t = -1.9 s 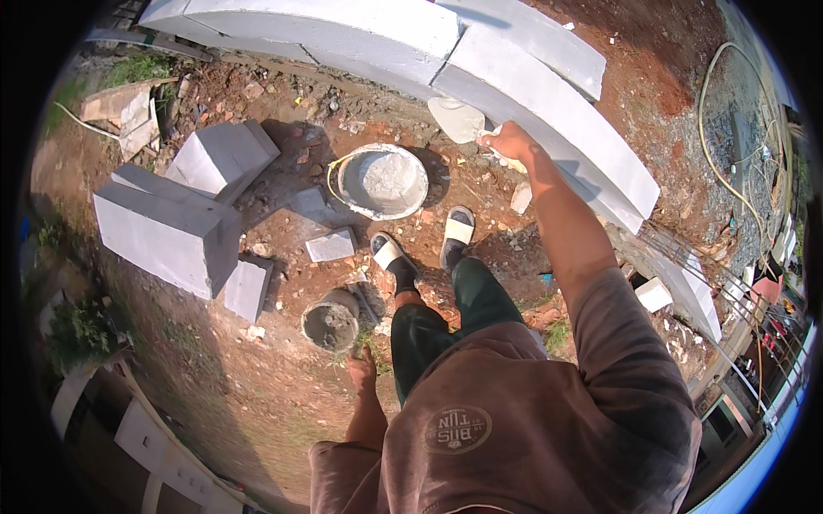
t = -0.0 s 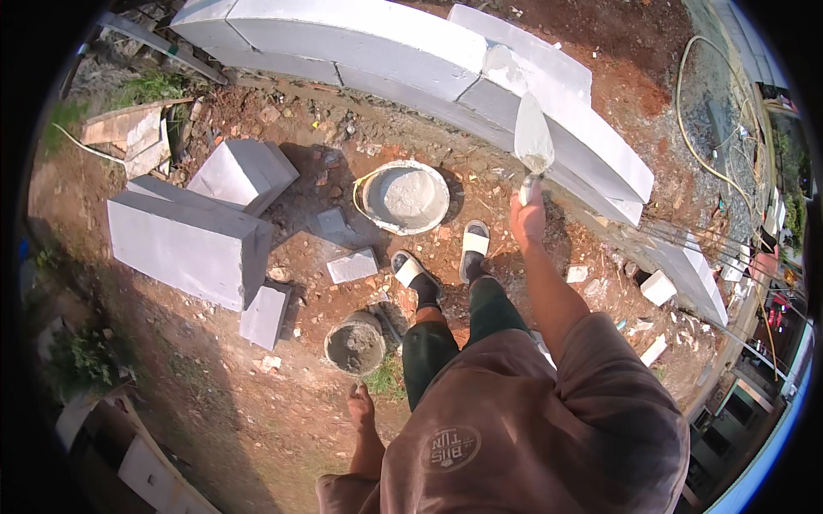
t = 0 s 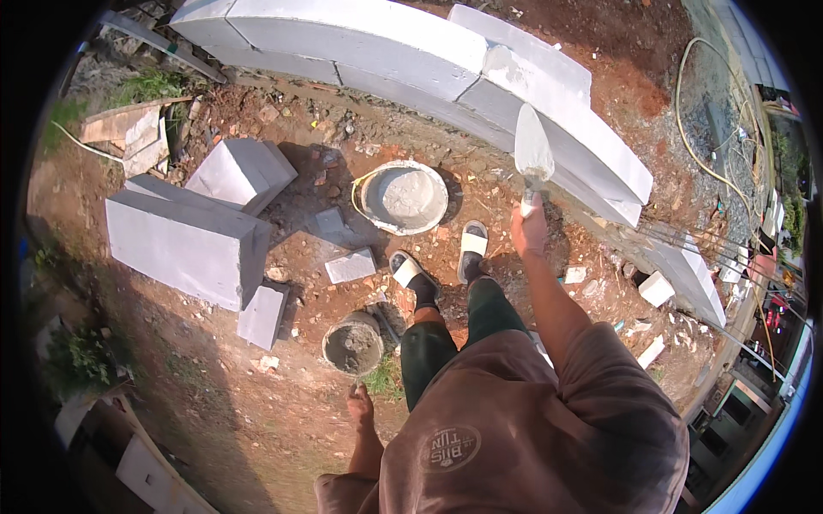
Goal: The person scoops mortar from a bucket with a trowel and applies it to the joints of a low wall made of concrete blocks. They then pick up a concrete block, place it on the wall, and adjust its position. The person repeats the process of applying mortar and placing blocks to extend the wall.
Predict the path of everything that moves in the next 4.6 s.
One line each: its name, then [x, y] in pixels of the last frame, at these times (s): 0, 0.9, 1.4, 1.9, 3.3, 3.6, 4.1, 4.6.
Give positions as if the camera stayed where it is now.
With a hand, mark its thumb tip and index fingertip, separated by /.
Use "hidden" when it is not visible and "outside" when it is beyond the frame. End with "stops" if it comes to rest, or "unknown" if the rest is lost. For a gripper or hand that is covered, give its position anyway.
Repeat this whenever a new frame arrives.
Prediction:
pointed trowel with wooden handle: [532, 157] [431, 220] stops
hatchet with metal handle: [386, 321] [386, 321] [380, 316] [382, 305] [550, 132] stops
left hand: [361, 385]/[354, 386] [388, 385]/[379, 388] [385, 320]/[377, 324] [385, 299]/[382, 304] [487, 92]/[457, 95] stops
right hand: [510, 204]/[525, 190] [452, 242]/[459, 236] [540, 241]/[548, 237] [466, 267]/[467, 256] [566, 157]/[569, 164] [569, 157]/[572, 160] stops

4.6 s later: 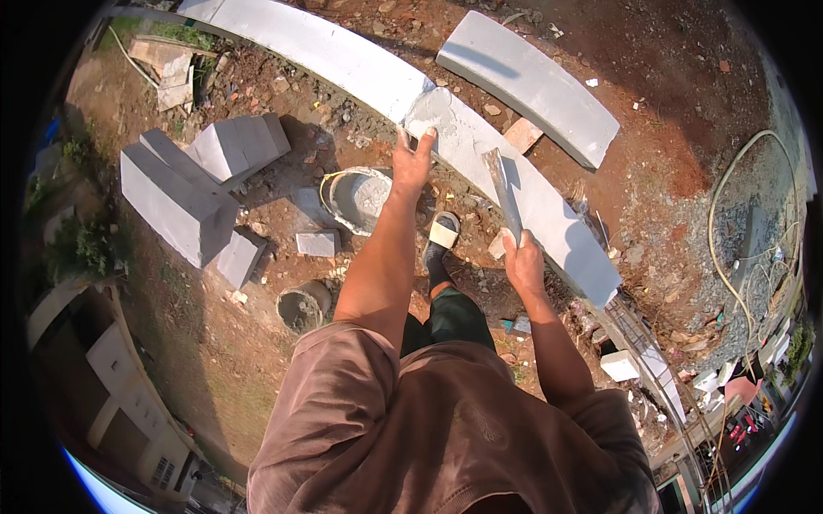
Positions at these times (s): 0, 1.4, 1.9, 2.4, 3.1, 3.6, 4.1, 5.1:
hatchet with metal handle: [507, 198] [524, 358] [565, 285] [565, 234] [569, 247] [588, 238] stops
left hand: [434, 132]/[415, 126] [292, 341]/[286, 343] [286, 298]/[290, 293] [301, 364]/[300, 362] [302, 372]/[298, 368] [270, 345]/[270, 340] [240, 297]/[239, 296] [260, 324]/[255, 310]
right hand: [508, 238]/[518, 239] [506, 366]/[499, 371] [551, 303]/[554, 306] [569, 260]/[583, 256] [603, 278]/[616, 270] [485, 405]/[486, 404] [412, 418]/[408, 418] [429, 419]/[430, 413]

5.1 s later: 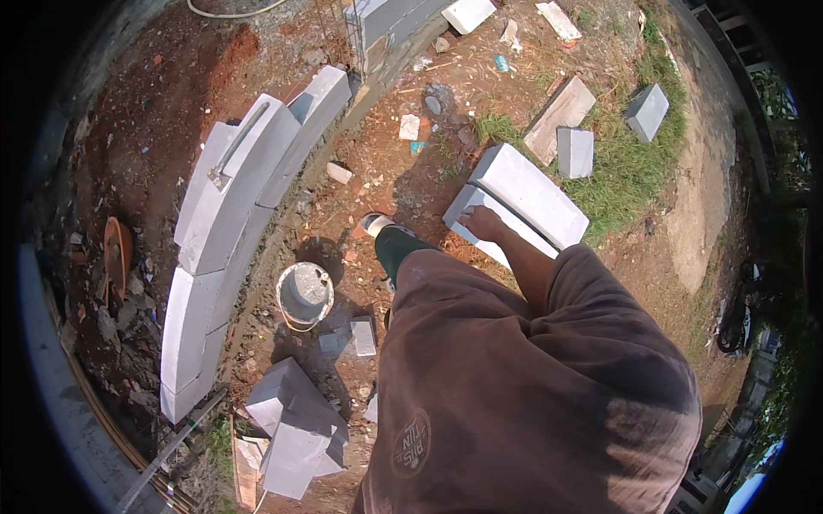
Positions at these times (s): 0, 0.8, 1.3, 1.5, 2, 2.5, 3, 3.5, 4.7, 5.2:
short cut grey concrete block: [575, 153] [575, 153] [575, 153] [575, 153] [575, 153] [575, 153] [576, 153] [574, 153] [594, 183] [495, 187]
left hand: [377, 397]/[375, 400] [390, 381]/[392, 380] [414, 355]/[411, 358] [411, 348]/[404, 351] [372, 248]/[366, 251] [368, 274]/[350, 267] [507, 121]/[501, 111] [510, 115]/[501, 106] [543, 178]/[542, 195] [451, 197]/[455, 214]
right hand: [462, 220]/[467, 219] [503, 200]/[505, 202] [570, 255]/[574, 260] [579, 275]/[583, 276] [572, 290]/[570, 297] [592, 237]/[587, 242] [586, 160]/[598, 172] [585, 152]/[598, 163] [634, 179]/[647, 165] [529, 179]/[541, 156]

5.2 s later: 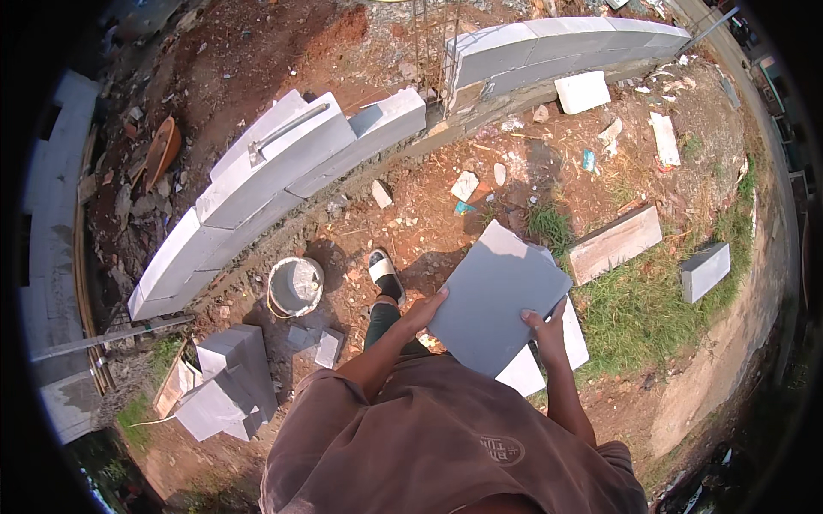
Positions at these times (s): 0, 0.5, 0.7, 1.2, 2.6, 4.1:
short cut grey concrete block: [498, 298] [425, 159] [419, 142] [405, 142] [504, 175] [516, 225]
left hand: [446, 290]/[447, 303] [290, 298]/[285, 301] [269, 368]/[269, 372] [283, 348]/[288, 355] [307, 352]/[314, 358] [274, 320]/[279, 330]
right hand: [527, 316]/[559, 292] [437, 143]/[487, 165] [424, 121]/[472, 148] [405, 120]/[447, 146] [499, 158]/[543, 165] [511, 226]/[527, 224]

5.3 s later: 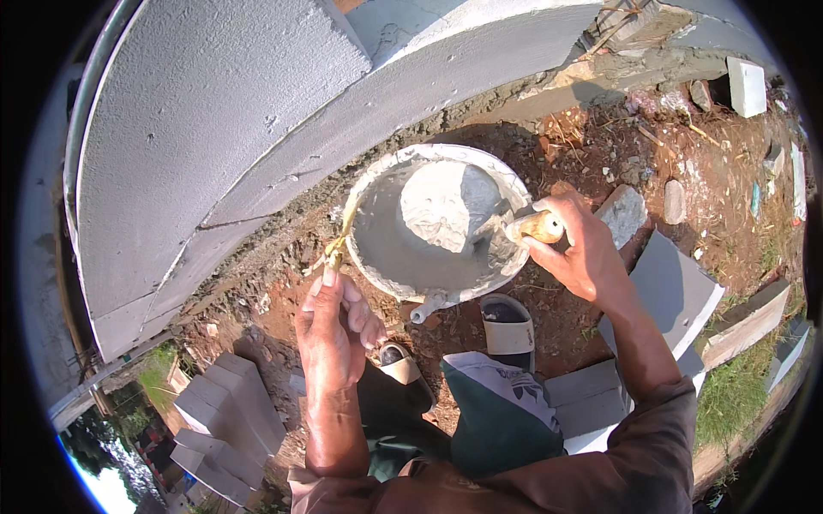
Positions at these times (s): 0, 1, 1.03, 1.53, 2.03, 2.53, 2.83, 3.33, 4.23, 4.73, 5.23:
pointed trowel with wooden handle: [508, 227] [534, 216] [533, 209] [534, 225] [530, 232] [583, 108] outside [584, 9] [536, 207] [611, 14] [600, 2]
mortar bucket with yellow cord handle: [437, 224] [463, 195] [464, 197] [475, 204] [483, 205] [469, 196] [473, 194] [473, 196] [477, 194] stops
left hand: [323, 267]/[348, 290] [351, 234]/[375, 227] [352, 235]/[376, 228] [363, 238]/[384, 228] [377, 238]/[396, 228] [355, 227]/[378, 221] [357, 225]/[382, 221] [358, 227]/[380, 222] [371, 228]/[390, 218] [371, 226]/[392, 219] [367, 222]/[389, 220]
right hand: [534, 247]/[542, 204] [569, 268]/[582, 238] [571, 259]/[586, 231] [560, 267]/[571, 239] [551, 272]/[565, 267] [669, 188]/[655, 191] [593, 65]/[595, 27] [616, 86]/[625, 53] [591, 250]/[583, 245] [640, 111]/[655, 77] [630, 103]/[644, 65]

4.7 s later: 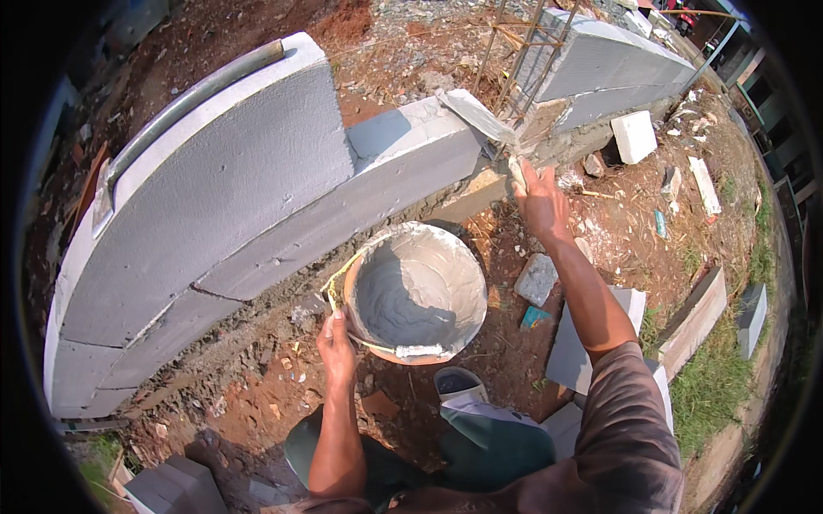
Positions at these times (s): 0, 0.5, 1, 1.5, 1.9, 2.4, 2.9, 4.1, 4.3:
pointed trowel with wooden handle: [494, 128] [483, 122] [489, 115] [440, 166] [462, 257] [443, 295] [404, 219] [379, 131] [386, 149]
mortar bucket with yellow cord handle: [415, 292] [410, 291] [408, 292] [403, 293] [403, 294] [412, 294] [375, 310] [361, 326] [362, 328]
left hand: [334, 313]/[349, 311] [331, 311]/[347, 312] [330, 311]/[345, 311] [324, 312]/[339, 310] [322, 311]/[339, 311] [340, 314]/[351, 310] [290, 336]/[307, 334] [286, 338]/[303, 338] [286, 341]/[301, 340]
right hand: [521, 190]/[528, 163] [509, 184]/[516, 156] [529, 164]/[518, 139] [456, 242]/[468, 206] [496, 308]/[497, 280] [463, 307]/[473, 303] [441, 293]/[433, 266] [375, 213]/[380, 187] [413, 244]/[403, 213]

